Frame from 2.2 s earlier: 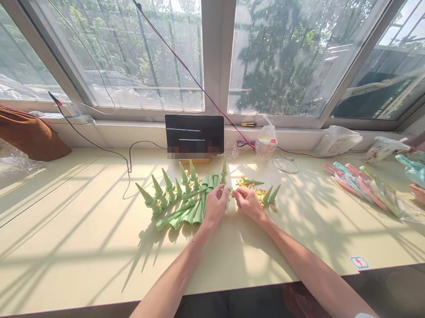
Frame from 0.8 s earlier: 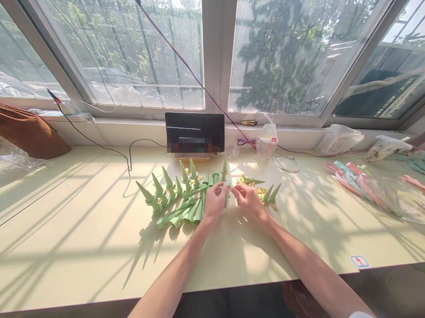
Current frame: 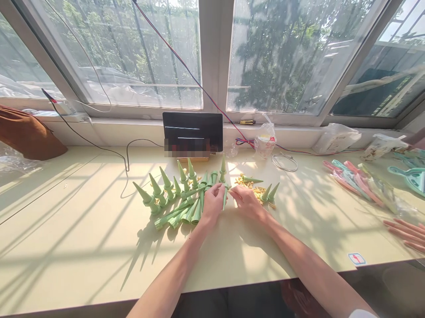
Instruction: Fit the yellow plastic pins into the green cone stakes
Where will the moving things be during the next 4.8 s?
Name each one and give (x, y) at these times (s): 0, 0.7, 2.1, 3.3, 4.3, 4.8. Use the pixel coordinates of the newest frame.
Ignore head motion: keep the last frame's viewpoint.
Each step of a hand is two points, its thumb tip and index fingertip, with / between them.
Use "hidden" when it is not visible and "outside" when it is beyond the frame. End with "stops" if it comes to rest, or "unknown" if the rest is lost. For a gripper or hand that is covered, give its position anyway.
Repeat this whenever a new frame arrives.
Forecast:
left hand: (226, 185)/(228, 187) (228, 185)/(228, 183) (229, 185)/(228, 187) (229, 185)/(229, 186) (230, 191)/(230, 186) (232, 192)/(235, 190)

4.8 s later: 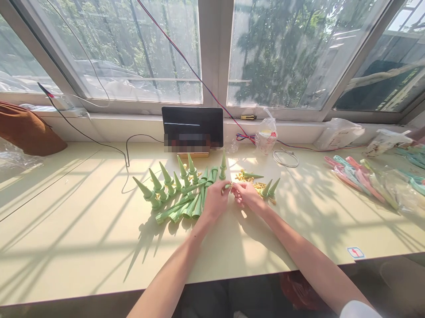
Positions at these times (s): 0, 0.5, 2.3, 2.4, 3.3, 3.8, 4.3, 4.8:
green cone stake: (227, 187) (231, 198) hidden hidden (229, 196) stops
left hand: (232, 187)/(235, 185) (234, 190)/(222, 201) (242, 196)/(239, 205) (239, 190)/(238, 199) (229, 181)/(230, 185) (229, 180)/(229, 186) (231, 180)/(231, 189) (228, 180)/(229, 190)
right hand: (231, 183)/(235, 193) (240, 177)/(240, 181) (239, 190)/(234, 189) (239, 185)/(234, 184) (232, 185)/(229, 184) (234, 183)/(230, 183) (237, 182)/(232, 185) (239, 180)/(235, 181)

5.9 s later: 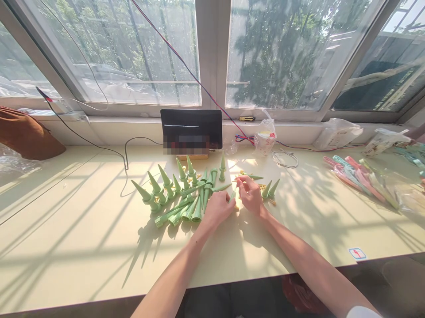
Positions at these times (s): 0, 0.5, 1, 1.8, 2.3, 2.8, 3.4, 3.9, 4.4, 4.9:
green cone stake: (230, 198) (218, 187) (218, 186) (221, 182) (223, 178) (223, 179) (224, 179) (227, 179) (224, 179) (227, 178)
left hand: (233, 199)/(228, 206) (225, 182)/(224, 186) (224, 180)/(222, 184) (227, 181)/(225, 183) (229, 183)/(229, 183) (228, 183)/(229, 182) (230, 184)/(230, 182) (231, 186)/(231, 185) stops
right hand: (238, 181)/(236, 183) (238, 181)/(236, 182) (237, 182)/(235, 184) (232, 185)/(231, 185) (232, 185)/(231, 185) (232, 186)/(230, 184) (232, 184)/(232, 189) (235, 182)/(235, 195) (232, 185)/(231, 187) (235, 182)/(235, 195)

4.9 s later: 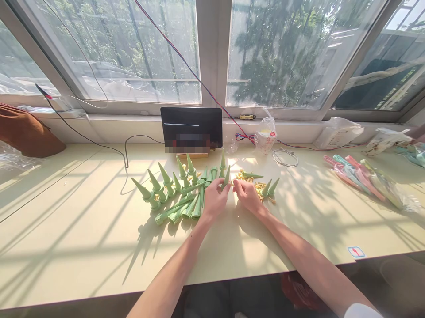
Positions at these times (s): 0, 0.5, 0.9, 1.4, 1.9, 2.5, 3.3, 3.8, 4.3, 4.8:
right hand: (235, 180)/(235, 193) (231, 184)/(230, 185) (234, 182)/(235, 193) (231, 184)/(230, 184) (232, 184)/(232, 190) (233, 182)/(234, 191) (232, 185)/(233, 193) (232, 184)/(233, 196) (231, 185)/(231, 191) (232, 184)/(235, 194)

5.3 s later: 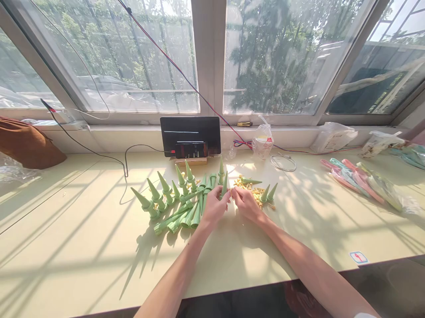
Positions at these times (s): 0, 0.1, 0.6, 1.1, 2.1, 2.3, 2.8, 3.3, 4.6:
green cone stake: (224, 185) (224, 185) (223, 185) (224, 184) (225, 186) (225, 188) (229, 197) (239, 186) (168, 176)
left hand: (233, 191)/(231, 195) (232, 191)/(231, 194) (231, 191)/(230, 194) (232, 191)/(231, 194) (232, 191)/(231, 195) (231, 192)/(230, 196) (233, 198)/(235, 197) (237, 201)/(231, 191) (246, 210)/(238, 214)
right hand: (232, 190)/(235, 202) (232, 189)/(235, 201) (231, 192)/(232, 197) (232, 191)/(235, 198) (233, 189)/(233, 197) (237, 185)/(234, 191) (235, 188)/(236, 193) (247, 182)/(247, 185) (169, 172)/(173, 178)

